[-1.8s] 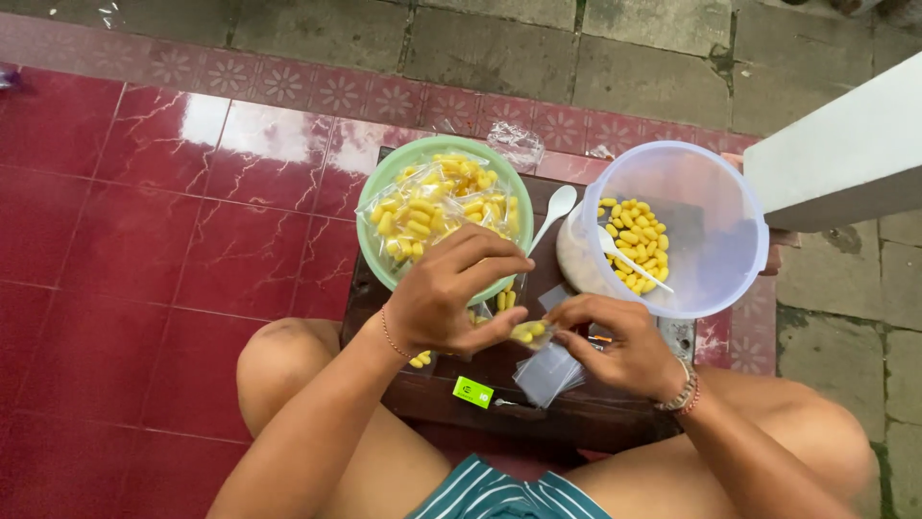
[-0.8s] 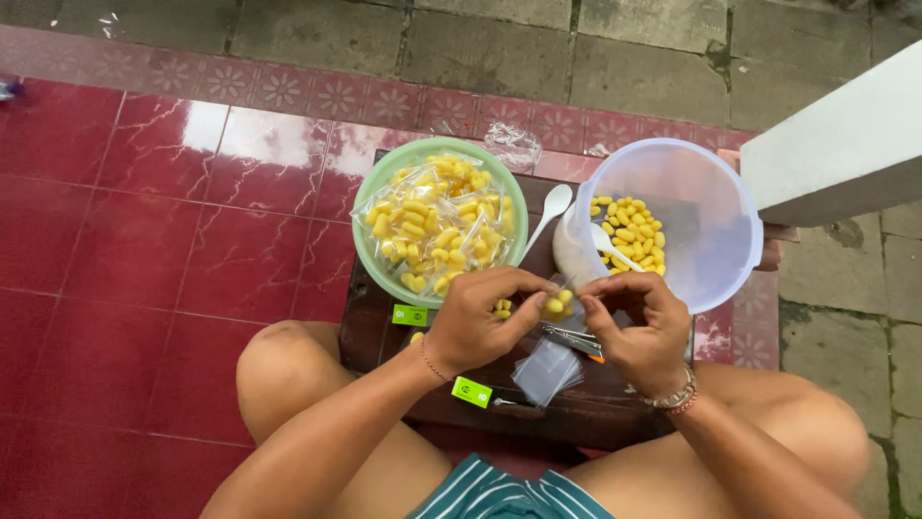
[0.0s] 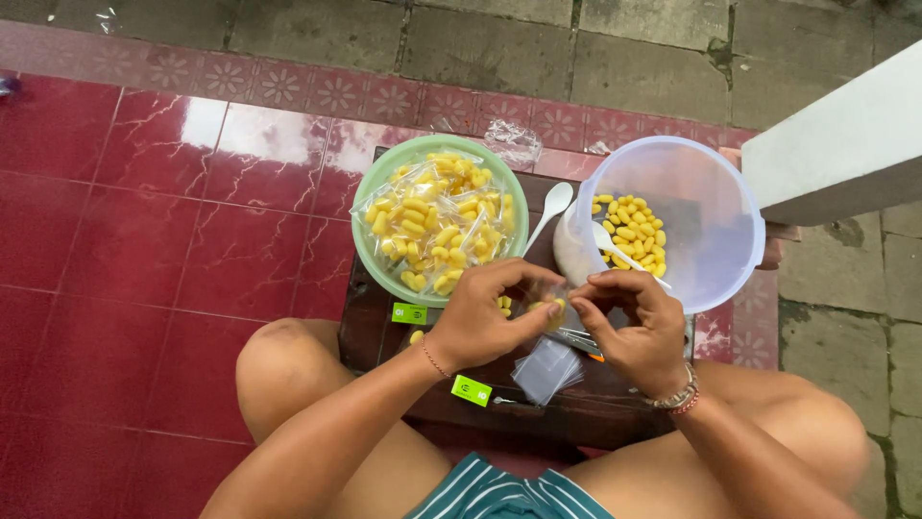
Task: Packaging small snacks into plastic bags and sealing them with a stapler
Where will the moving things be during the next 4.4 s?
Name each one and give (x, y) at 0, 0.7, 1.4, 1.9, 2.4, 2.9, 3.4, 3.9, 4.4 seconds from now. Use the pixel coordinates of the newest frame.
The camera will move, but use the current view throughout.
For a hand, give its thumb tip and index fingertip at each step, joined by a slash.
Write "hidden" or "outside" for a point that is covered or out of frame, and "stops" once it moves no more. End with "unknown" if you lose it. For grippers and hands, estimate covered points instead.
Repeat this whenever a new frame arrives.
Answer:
small clear bag of yellow snacks: (549, 307) (564, 288) (568, 288) (581, 293) (569, 273) (588, 258) (561, 242) stops
left hand: (559, 306)/(560, 277) (564, 279)/(565, 264) (571, 280)/(575, 263) (582, 287)/(586, 264) (573, 256)/(575, 226) (587, 232)/(584, 196) (560, 219)/(554, 215) (539, 224)/(541, 218) (544, 230)/(550, 223)
right hand: (573, 302)/(593, 282) (586, 281)/(590, 245) (583, 274)/(578, 257) (598, 271)/(586, 260) (584, 251)/(575, 255) (611, 238)/(607, 246) (584, 227)/(587, 223) (580, 231)/(584, 206) (584, 231)/(602, 225)

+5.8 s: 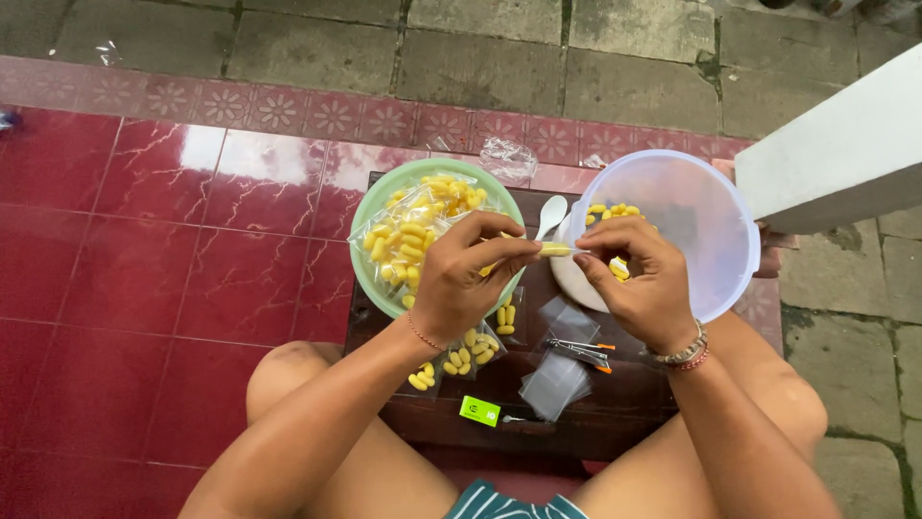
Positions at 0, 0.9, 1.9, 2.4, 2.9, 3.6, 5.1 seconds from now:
small clear bag of yellow snacks: (555, 249) (549, 262) (547, 256) (544, 254) (546, 252) (552, 273) (526, 262)
left hand: (529, 246)/(538, 245) (530, 252)/(525, 253) (529, 250)/(535, 242) (525, 246)/(533, 246) (526, 249)/(530, 250) (545, 272)/(543, 252) (526, 257)/(526, 248)
right hand: (578, 254)/(582, 240) (576, 259)/(584, 251) (571, 257)/(573, 242) (567, 254)/(569, 242) (567, 255)/(569, 249) (569, 259)/(570, 260) (586, 367)/(585, 338)

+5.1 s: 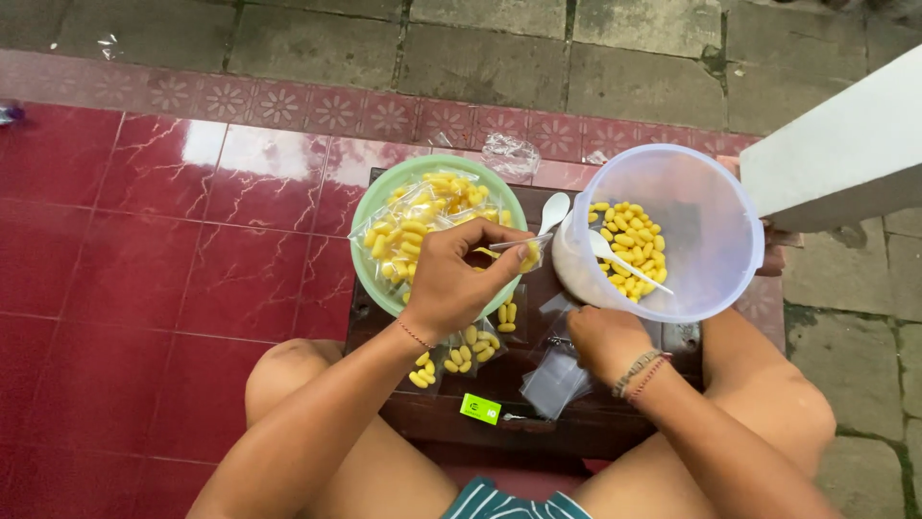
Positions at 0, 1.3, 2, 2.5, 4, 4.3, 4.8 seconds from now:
metal stapler with orange tips: (568, 346) (602, 217) (595, 241) (596, 235) (598, 240) (598, 243) (611, 235)
left hand: (525, 248)/(524, 240) (548, 257)/(547, 245) (551, 242)/(547, 229) (555, 247)/(549, 237) (555, 256)/(548, 248) (553, 257)/(549, 249) (559, 255)/(559, 235)
right hand: (586, 361)/(584, 332) (615, 216)/(601, 179) (550, 288)/(568, 197) (552, 276)/(576, 220) (559, 274)/(579, 235) (559, 272)/(581, 239) (566, 261)/(591, 234)

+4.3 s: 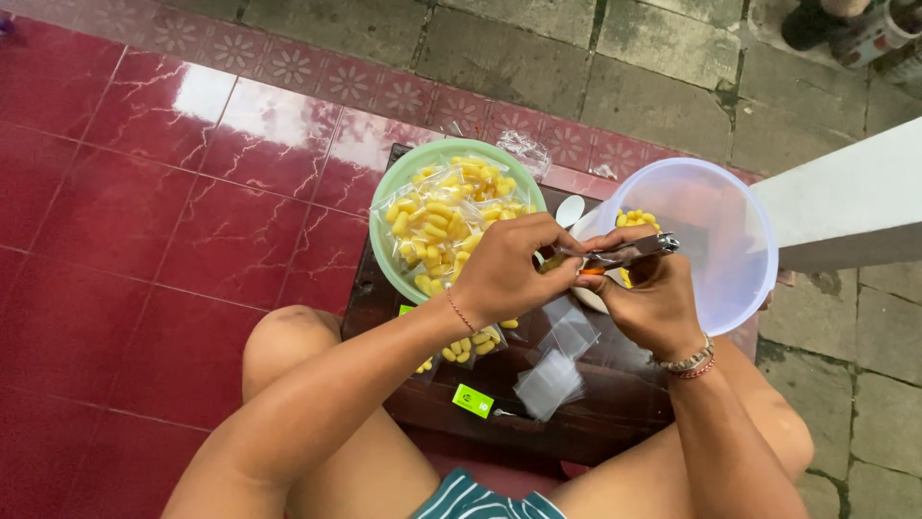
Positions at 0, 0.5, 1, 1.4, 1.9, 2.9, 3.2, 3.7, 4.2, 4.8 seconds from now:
small clear bag of yellow snacks: (555, 259) (567, 259) (578, 257) (580, 254) (587, 255) (571, 246) (575, 257) (578, 251) (574, 251) (580, 260)
metal stapler with orange tips: (628, 252) (642, 246) (652, 241) (647, 239) (647, 239) (640, 233) (643, 233) stops
left hand: (581, 260)/(577, 252) (591, 258)/(592, 238) (587, 265)/(597, 238) (585, 265)/(599, 240) (588, 265)/(603, 244) (576, 253)/(595, 227) (582, 263)/(602, 241) (582, 256)/(600, 232) (578, 255)/(598, 231) (583, 266)/(607, 241)
right hand: (579, 275)/(607, 246) (588, 266)/(617, 243) (596, 266)/(629, 238) (594, 265)/(624, 235) (586, 268)/(615, 235) (578, 262)/(608, 228) (579, 261)/(609, 229) (585, 262)/(619, 226) stops

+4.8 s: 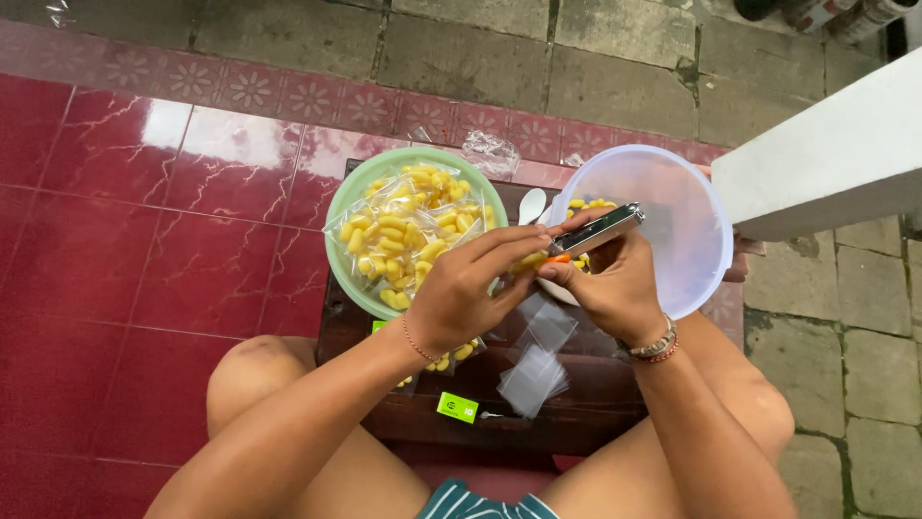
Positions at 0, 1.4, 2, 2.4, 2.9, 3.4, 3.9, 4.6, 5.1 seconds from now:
small clear bag of yellow snacks: (532, 261) (529, 268) (531, 266) (530, 267) (489, 212) (399, 167) (393, 161) (395, 158) (401, 162)
metal stapler with orange tips: (596, 232) (594, 236) (596, 238) (597, 239) (614, 224) (609, 223) (606, 223) (605, 223) (543, 310)
left hand: (536, 267)/(554, 240) (535, 273)/(548, 228) (534, 275)/(547, 226) (537, 272)/(549, 223) (483, 223)/(489, 168) (398, 181)/(387, 153) (391, 175)/(391, 151) (372, 174)/(381, 142) (389, 180)/(393, 152)
right hand: (541, 267)/(571, 226) (538, 275)/(568, 234) (540, 270)/(569, 236) (535, 271)/(568, 239) (549, 247)/(590, 210) (546, 250)/(585, 212) (547, 251)/(583, 212) (544, 255)/(581, 213) (501, 309)/(518, 284)

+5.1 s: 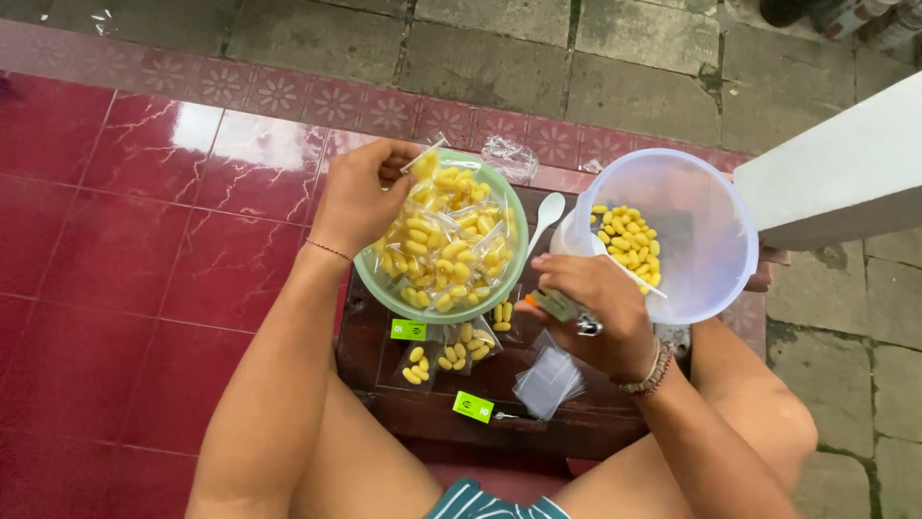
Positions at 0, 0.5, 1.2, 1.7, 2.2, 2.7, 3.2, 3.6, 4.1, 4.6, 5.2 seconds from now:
small clear bag of yellow snacks: (425, 163) (426, 164) (424, 167) (424, 169) (410, 187) (408, 193) (408, 193) (408, 193) hidden hidden hidden
metal stapler with orange tips: (562, 308) (554, 340) (557, 332) (556, 333) (556, 333) (554, 333) hidden hidden hidden (566, 342) (566, 342)
small clear bag of yellow snacks: (503, 316) (503, 316) (503, 316) (503, 316) (503, 316) (503, 316) (503, 316) (503, 316) (510, 320) (533, 327) (558, 269)
left hand: (413, 181)/(417, 153) (414, 183)/(419, 160) (413, 183)/(417, 161) (412, 187)/(417, 166) (419, 197)/(427, 175) (438, 194)/(431, 184) (426, 172)/(424, 175) (428, 173)/(426, 178) (429, 175)/(428, 179) (482, 222)/(475, 216) (565, 283)/(566, 258)
right hand: (521, 307)/(538, 282) (561, 385)/(568, 342) (560, 374)/(577, 332) (557, 377)/(577, 334) (556, 377)/(573, 327) (563, 367)/(574, 327) (530, 319)/(545, 305) (506, 296)/(520, 294) (526, 317)/(531, 311) (567, 333)/(565, 329) (573, 270)/(576, 265)

